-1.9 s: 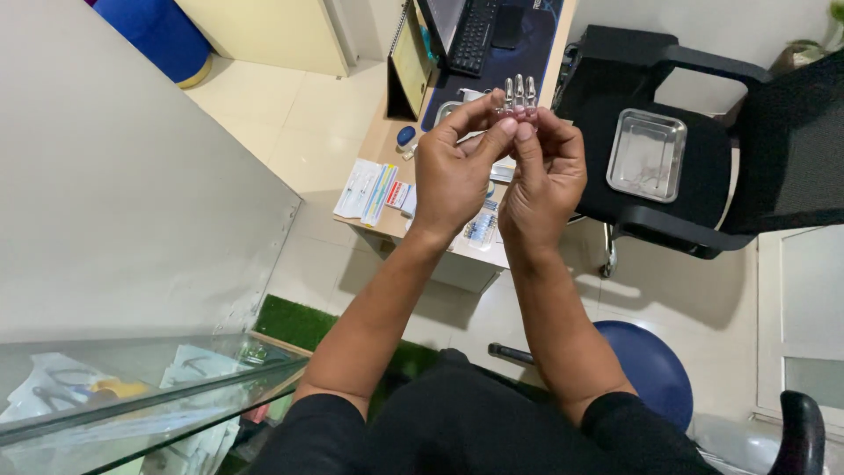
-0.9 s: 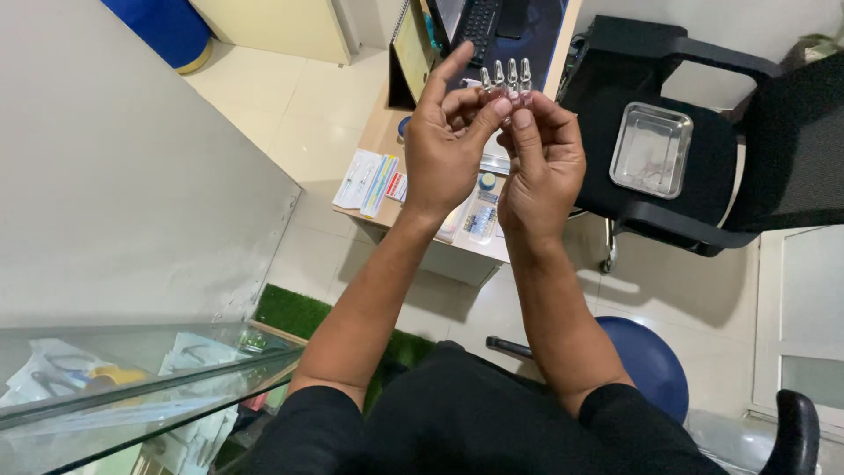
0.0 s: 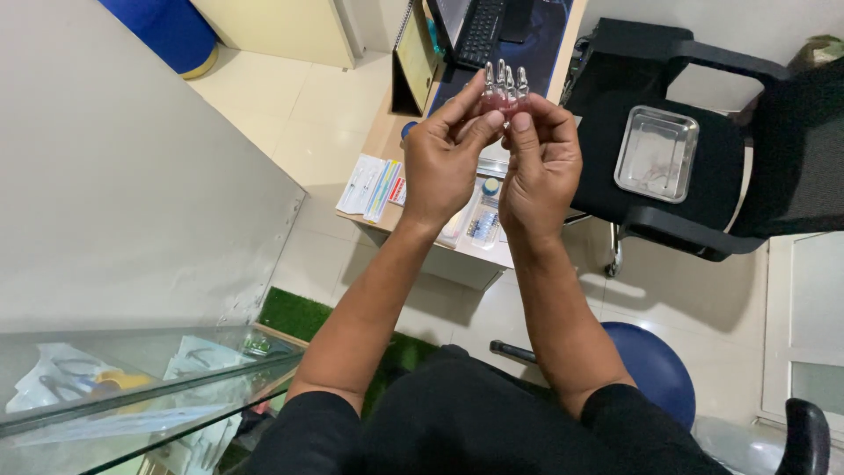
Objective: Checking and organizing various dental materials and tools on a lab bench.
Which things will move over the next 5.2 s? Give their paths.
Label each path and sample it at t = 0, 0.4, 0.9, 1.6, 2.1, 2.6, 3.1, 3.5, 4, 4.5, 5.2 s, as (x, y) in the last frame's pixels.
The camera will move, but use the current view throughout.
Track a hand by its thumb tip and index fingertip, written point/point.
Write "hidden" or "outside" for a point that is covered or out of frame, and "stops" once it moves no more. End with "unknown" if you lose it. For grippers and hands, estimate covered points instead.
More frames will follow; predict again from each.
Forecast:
bunch of glass ampoules with pink liquid: (505, 90) (503, 92) (500, 86) (499, 84) (488, 85) (374, 205) outside outside outside outside outside
left hand: (497, 115)/(487, 71) (501, 121)/(482, 72) (499, 117)/(474, 70) (492, 116)/(461, 63) (482, 118)/(457, 80) (374, 244)/(336, 208) outside outside outside outside outside
right hand: (526, 119)/(532, 104) (524, 118)/(530, 102) (525, 115)/(530, 100) (517, 116)/(525, 101) (509, 118)/(516, 102) (403, 224)/(406, 207) (205, 473)/(199, 457) outside outside outside outside

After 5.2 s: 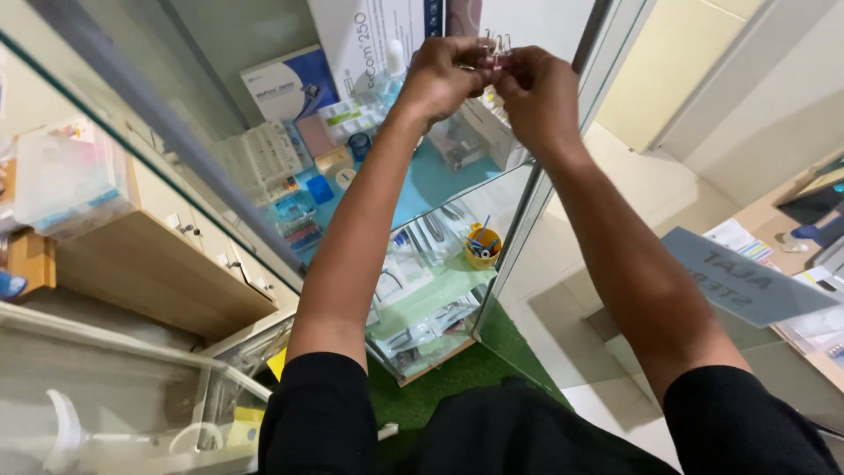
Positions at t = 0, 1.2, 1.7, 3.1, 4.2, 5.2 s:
bunch of glass ampoules with pink liquid: (494, 55) (502, 102) (513, 108) (510, 120) (510, 120) hidden
left hand: (496, 72)/(494, 52) (481, 102)/(478, 98) (496, 84)/(491, 82) (508, 183)/(475, 133) outside outside
right hand: (502, 73)/(503, 61) (495, 125)/(507, 113) (509, 124)/(524, 116) (505, 200)/(522, 191) outside outside

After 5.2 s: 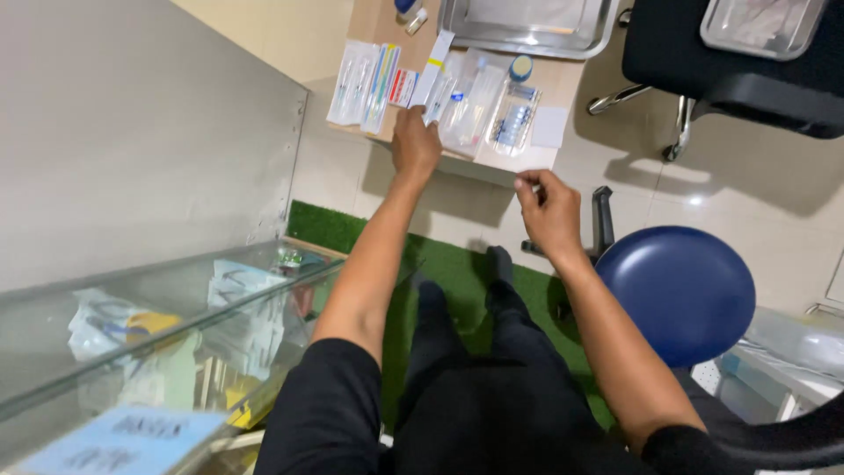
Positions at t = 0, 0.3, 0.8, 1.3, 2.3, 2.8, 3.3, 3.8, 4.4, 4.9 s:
slim white carton with yellow stripe: (433, 67) (430, 47) (430, 91) (463, 175) (471, 235) (473, 237) (481, 239) (487, 257) (498, 266) (494, 267)
left hand: (436, 124)/(427, 110) (432, 88)/(415, 78) (421, 113)/(421, 85) (453, 193)/(458, 156) (481, 238)/(459, 178) (476, 241)/(452, 239) (484, 263)/(469, 229) (492, 270)/(459, 208) (505, 279)/(486, 210) (502, 278)/(481, 208)
right hand: (520, 184)/(522, 178) (537, 173)/(539, 169) (508, 128)/(514, 115) (483, 186)/(478, 183) (501, 210)/(509, 204) (514, 213)/(497, 199) (517, 208)/(509, 176) (521, 223)/(504, 198) (527, 205)/(513, 192) (533, 194)/(513, 186)

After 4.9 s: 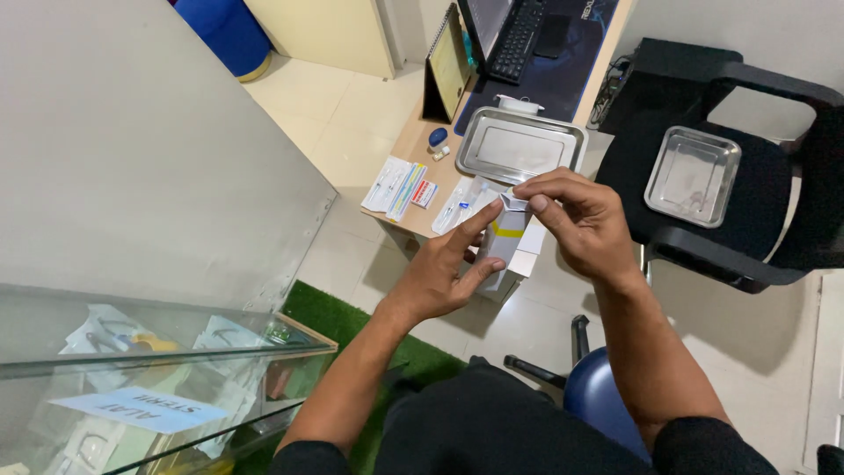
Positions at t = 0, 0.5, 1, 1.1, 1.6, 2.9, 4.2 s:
slim white carton with yellow stripe: (502, 240) (502, 244) (498, 249) (498, 247) (476, 232) outside outside
left hand: (504, 267)/(498, 203) (502, 267)/(500, 201) (499, 267)/(494, 200) (498, 265)/(493, 198) (480, 259)/(464, 191) outside outside
right hand: (533, 202)/(521, 195) (525, 208)/(517, 194) (521, 213)/(513, 200) (520, 216)/(511, 201) (494, 231)/(493, 197) outside outside

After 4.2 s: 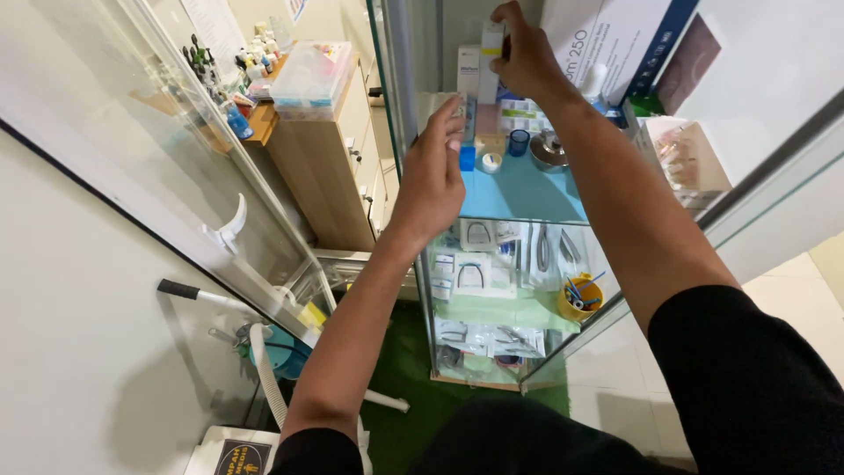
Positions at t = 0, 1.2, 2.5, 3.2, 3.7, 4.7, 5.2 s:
slim white carton with yellow stripe: (491, 62) (439, 74) hidden hidden hidden hidden hidden
left hand: (454, 141)/(459, 97) (485, 146)/(480, 98) outside outside outside outside outside
right hand: (491, 63)/(498, 20) (491, 124)/(492, 87) outside outside outside outside outside

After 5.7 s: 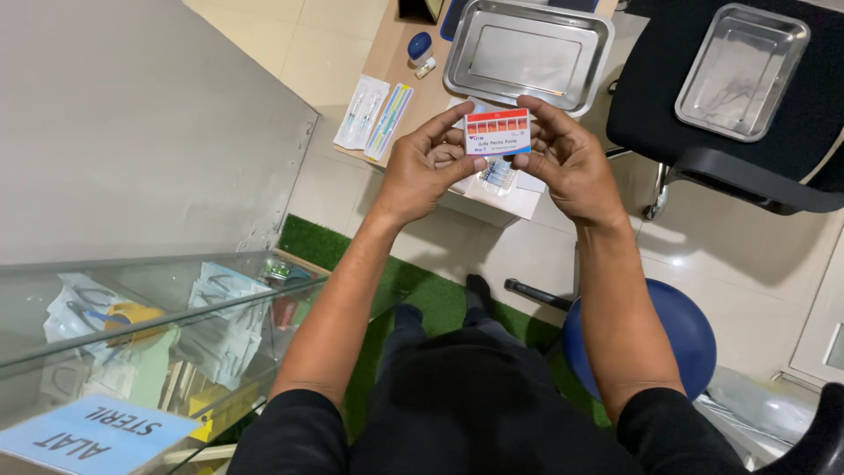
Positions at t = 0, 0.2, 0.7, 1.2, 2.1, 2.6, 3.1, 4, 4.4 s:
red and white gutta percha points box: (497, 133) (507, 138) (514, 148) (480, 184) (374, 307) outside outside outside outside
left hand: (481, 163)/(470, 103) (487, 170)/(480, 108) (492, 177)/(487, 114) (463, 212)/(452, 144) (385, 326)/(350, 254) outside/(129, 459) outside outside outside
right hand: (516, 160)/(521, 101) (523, 168)/(530, 107) (529, 176)/(539, 116) (506, 205)/(509, 141) (433, 302)/(409, 233) (232, 433)/(169, 404) outside outside outside

